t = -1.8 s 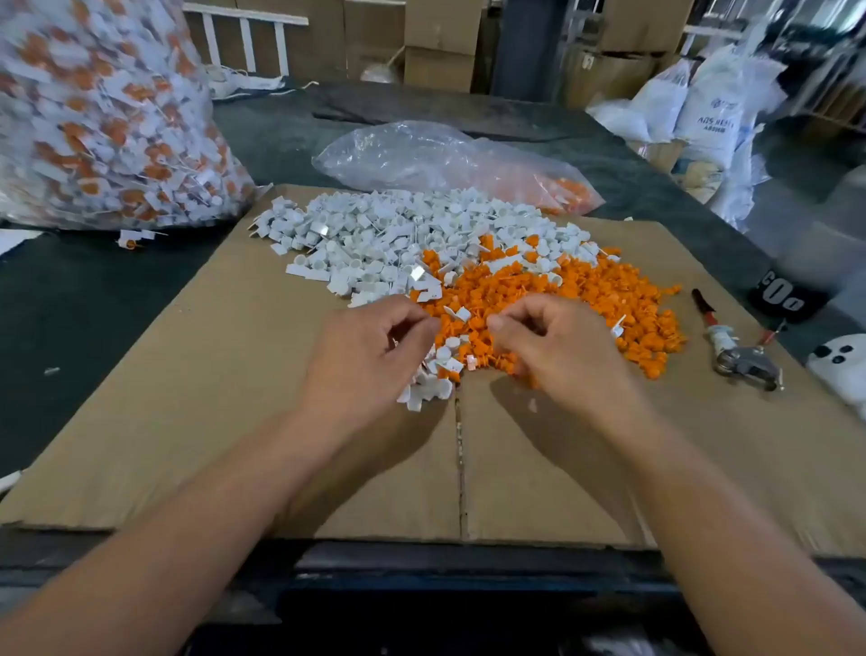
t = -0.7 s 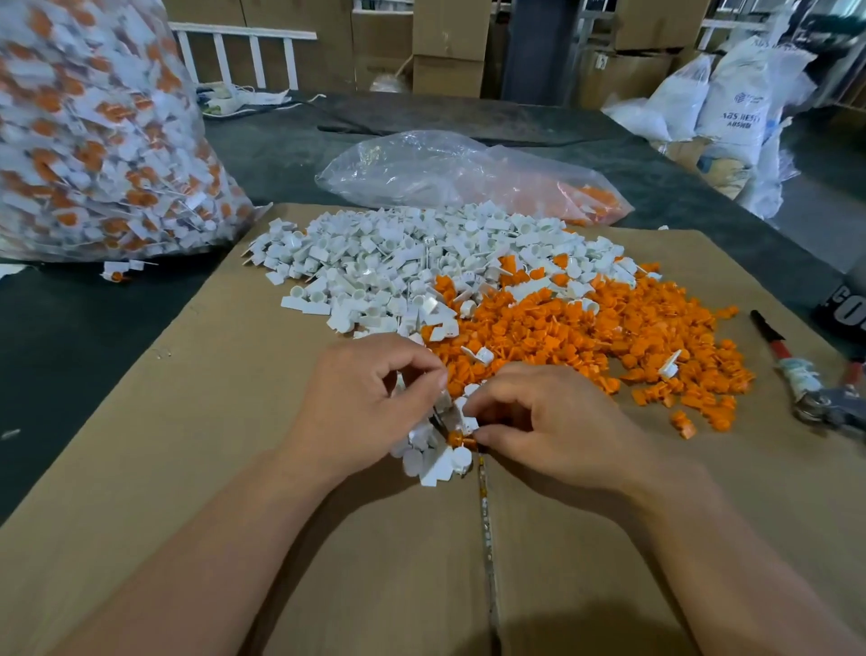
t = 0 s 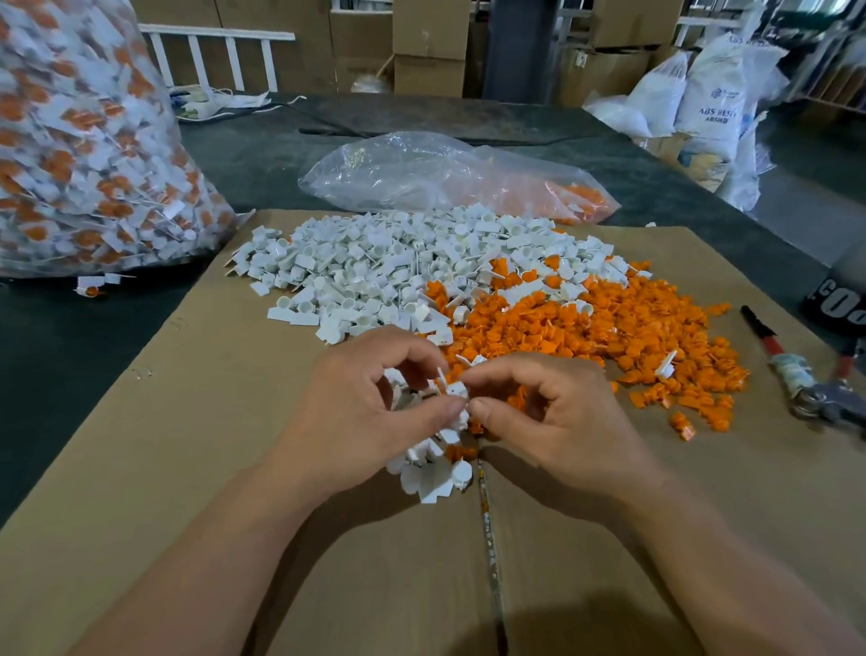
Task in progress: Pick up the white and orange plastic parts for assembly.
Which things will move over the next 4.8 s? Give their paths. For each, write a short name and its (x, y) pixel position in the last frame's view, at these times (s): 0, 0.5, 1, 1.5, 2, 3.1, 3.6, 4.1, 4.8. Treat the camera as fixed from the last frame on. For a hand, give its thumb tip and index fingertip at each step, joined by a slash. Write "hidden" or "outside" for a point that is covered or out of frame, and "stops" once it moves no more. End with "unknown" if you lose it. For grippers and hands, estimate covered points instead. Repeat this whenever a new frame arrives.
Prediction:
small white plastic part: hidden hidden hidden hidden (418, 296) (440, 323) stops
small orange plastic part: hidden hidden hidden (486, 280) (472, 304) (455, 337) stops
left hand: (471, 402)/(453, 377) (434, 366)/(424, 353) (477, 372)/(492, 348) (445, 271)/(447, 253) (433, 322)/(424, 282) (455, 363)/(459, 311) (450, 353)/(456, 317) (460, 362)/(457, 316) (453, 349)/(461, 330)
right hand: (464, 399)/(453, 383) (454, 445)/(424, 436) (468, 425)/(449, 424) (485, 281)/(481, 258) (471, 310)/(469, 286) (460, 329)/(445, 323) (451, 341)/(440, 327) (458, 337)/(447, 313) (453, 342)/(446, 287)

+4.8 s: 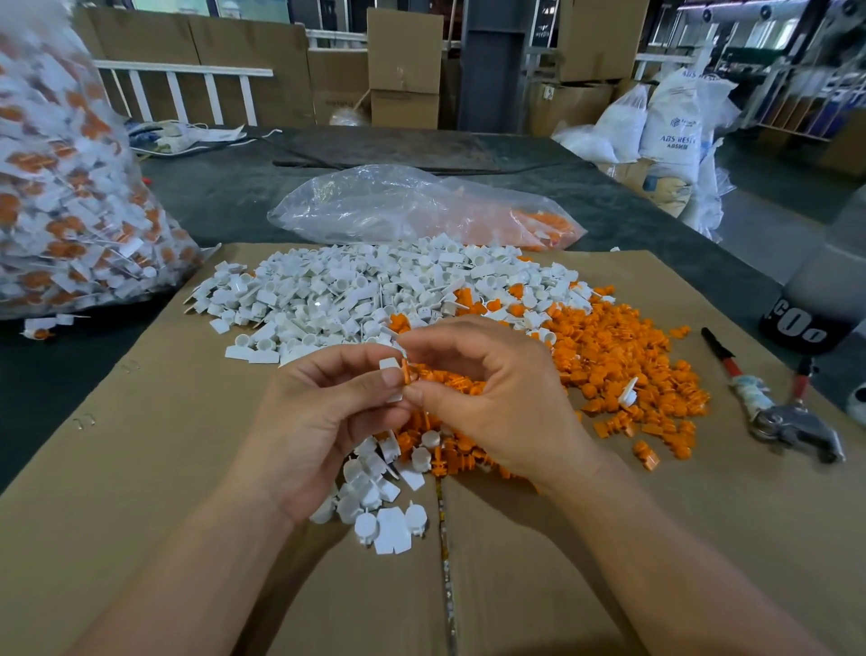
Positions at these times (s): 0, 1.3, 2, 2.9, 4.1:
left hand: (402, 390)/(412, 370) (405, 391)/(407, 374) (404, 388)/(402, 370) (400, 387)/(394, 388) (406, 394)/(407, 381)
right hand: (405, 381)/(394, 327) (392, 399)/(387, 347) (394, 397)/(389, 349) (401, 396)/(387, 351) (394, 395)/(386, 349)

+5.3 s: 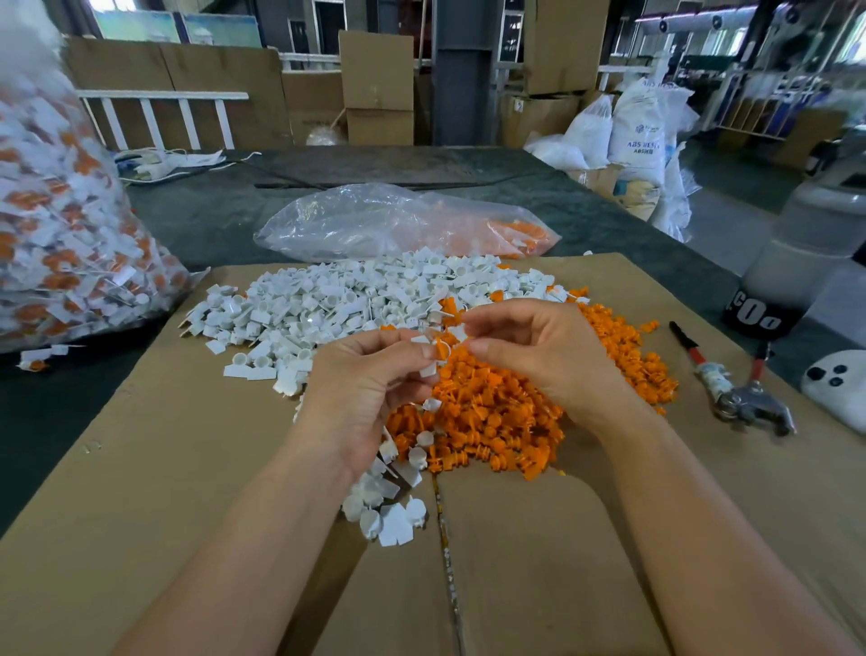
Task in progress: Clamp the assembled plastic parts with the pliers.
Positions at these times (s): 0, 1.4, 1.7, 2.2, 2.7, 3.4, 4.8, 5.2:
pliers with red and black handles: (732, 388) (618, 276) (549, 240) (442, 323) (430, 400) (391, 376) (401, 324) (409, 327)
small white plastic part: (425, 344) (427, 360) (401, 339) (369, 313) (392, 327) (403, 324) (364, 298) (352, 293)
small orange plastic part: (441, 348) (440, 363) (409, 337) (375, 306) (399, 324) (415, 325) (374, 297) (365, 289)
left hand: (438, 358)/(442, 353) (438, 372)/(438, 365) (416, 348)/(406, 350) (378, 314)/(363, 313) (403, 333)/(392, 335) (430, 338)/(411, 328) (383, 303)/(363, 296) (366, 296)/(351, 296)
right hand: (465, 348)/(460, 315) (607, 229)/(613, 171) (559, 217)/(613, 171) (445, 318)/(471, 286) (413, 425)/(413, 407) (475, 307)/(457, 257) (384, 347)/(424, 385) (381, 391)/(363, 388)

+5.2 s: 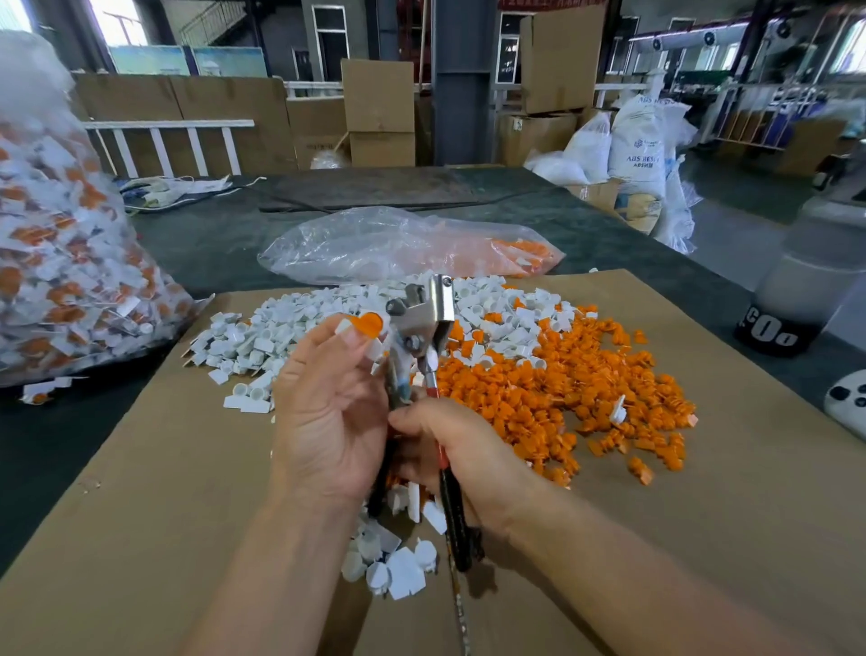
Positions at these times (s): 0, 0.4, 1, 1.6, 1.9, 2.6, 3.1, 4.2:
pliers with red and black handles: (414, 365) (497, 311) (460, 363) (447, 371) (449, 368) (455, 365) (457, 369) (456, 385)
small white plastic part: (355, 329) (347, 331) (356, 355) (356, 353) (359, 353) (367, 358) (372, 362) (364, 364)
small orange plastic part: (368, 325) (356, 325) (367, 349) (370, 348) (372, 350) (382, 358) (387, 364) (378, 368)
left hand: (369, 332)/(353, 332) (361, 335)/(356, 334) (364, 359)/(362, 354) (373, 359)/(373, 354) (376, 359)/(375, 352) (387, 366)/(386, 359) (396, 372)/(392, 362) (384, 377)/(384, 371)
right hand: (386, 427)/(368, 423) (476, 378)/(448, 353) (458, 403)/(472, 398) (453, 412)/(436, 338) (459, 401)/(443, 354) (462, 391)/(448, 307) (466, 394)/(441, 333) (454, 399)/(468, 396)

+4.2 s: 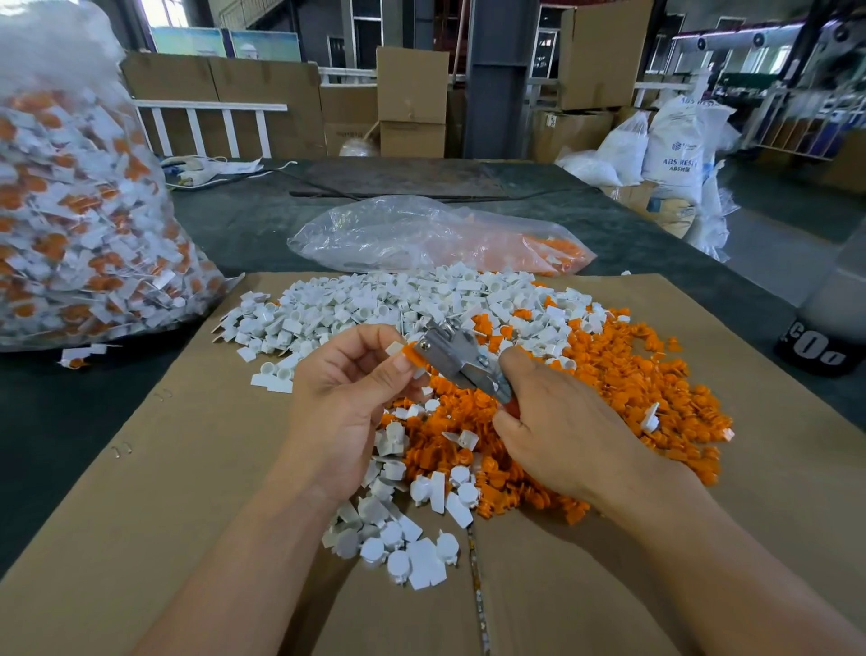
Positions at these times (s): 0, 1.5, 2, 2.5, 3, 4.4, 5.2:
pliers with red and black handles: (487, 379) (487, 378) (569, 309) (471, 364) (435, 368) (485, 369) (482, 381)
small white plastic part: (401, 350) (402, 344) (420, 349) (412, 344) (383, 329) (398, 332) (389, 335)
small orange plastic part: (414, 356) (416, 347) (432, 352) (423, 341) (388, 323) (412, 328) (402, 335)
left hand: (420, 366)/(421, 359) (415, 359)/(411, 349) (445, 366)/(431, 349) (438, 356)/(441, 351) (406, 337)/(402, 334) (410, 333)/(408, 336) (407, 341)/(404, 342)
right hand: (484, 393)/(500, 391) (466, 400)/(488, 407) (561, 335)/(516, 349) (467, 364)/(441, 431) (384, 457)/(446, 322) (489, 395)/(471, 314) (492, 415)/(485, 401)

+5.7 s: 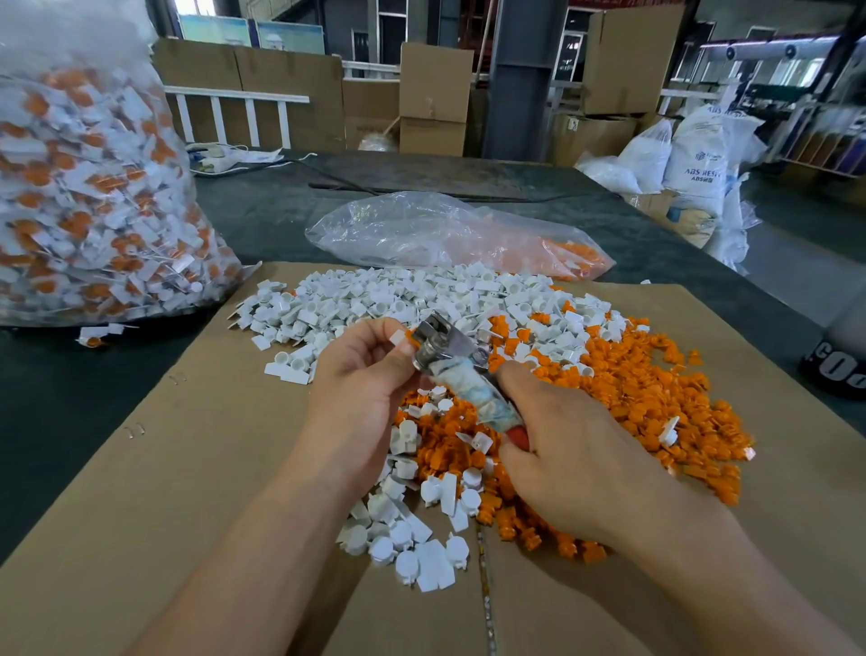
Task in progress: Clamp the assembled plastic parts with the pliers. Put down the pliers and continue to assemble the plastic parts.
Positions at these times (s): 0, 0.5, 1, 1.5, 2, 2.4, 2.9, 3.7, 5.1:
pliers with red and black handles: (480, 390) (475, 393) (520, 379) (511, 393) (513, 422) (513, 422) hidden hidden (511, 400)
small white plastic part: (399, 338) (397, 338) (445, 364) (452, 391) (445, 378) (464, 396) (464, 386) (462, 378) (258, 400)
small orange plastic part: (410, 338) (407, 338) (453, 355) (464, 390) (457, 377) (477, 392) (475, 384) (474, 377) (261, 414)
left hand: (416, 347)/(417, 347) (418, 345)/(416, 345) (431, 356)/(449, 353) (447, 369)/(463, 361) (439, 359)/(452, 350) (459, 370)/(475, 365) (459, 366)/(471, 360) (452, 363)/(462, 349) (429, 371)/(411, 342)
right hand: (479, 422)/(482, 405) (473, 422)/(469, 378) (485, 400)/(533, 358) (469, 419)/(513, 359) (471, 386)/(473, 330) (458, 403)/(460, 362) (463, 395)/(467, 343) (468, 391)/(473, 337) (510, 424)/(520, 360)

